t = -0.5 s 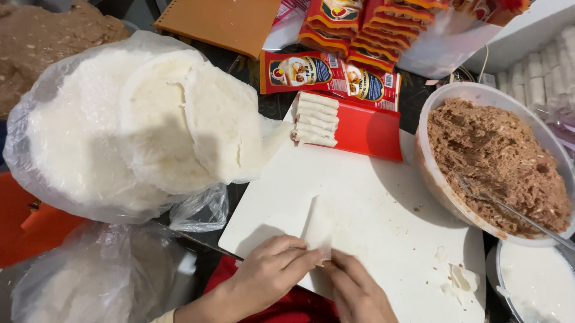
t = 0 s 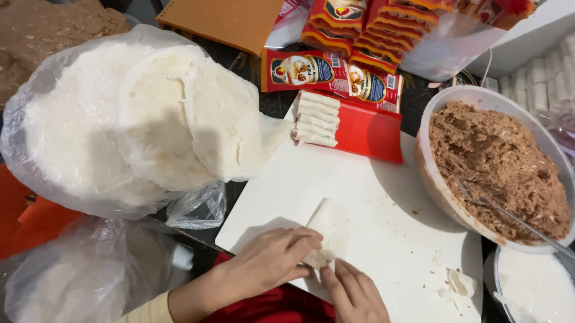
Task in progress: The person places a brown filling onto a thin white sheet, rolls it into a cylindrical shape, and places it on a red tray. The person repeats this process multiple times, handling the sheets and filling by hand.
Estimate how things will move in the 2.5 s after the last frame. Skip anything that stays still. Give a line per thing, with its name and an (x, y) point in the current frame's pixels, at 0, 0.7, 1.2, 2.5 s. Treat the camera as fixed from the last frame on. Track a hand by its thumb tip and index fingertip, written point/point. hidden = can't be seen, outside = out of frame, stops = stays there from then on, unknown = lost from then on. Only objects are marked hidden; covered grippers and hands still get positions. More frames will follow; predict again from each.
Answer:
white spring roll wrapper with filling: (325, 239) (325, 237) (334, 221) (336, 161)
left hand: (309, 271)/(320, 241) (310, 246)/(306, 237) (310, 207)/(322, 201) (325, 164)/(329, 151)
right hand: (326, 283)/(326, 266) (337, 262)/(339, 244) (354, 242)/(352, 216) (354, 173)/(343, 155)

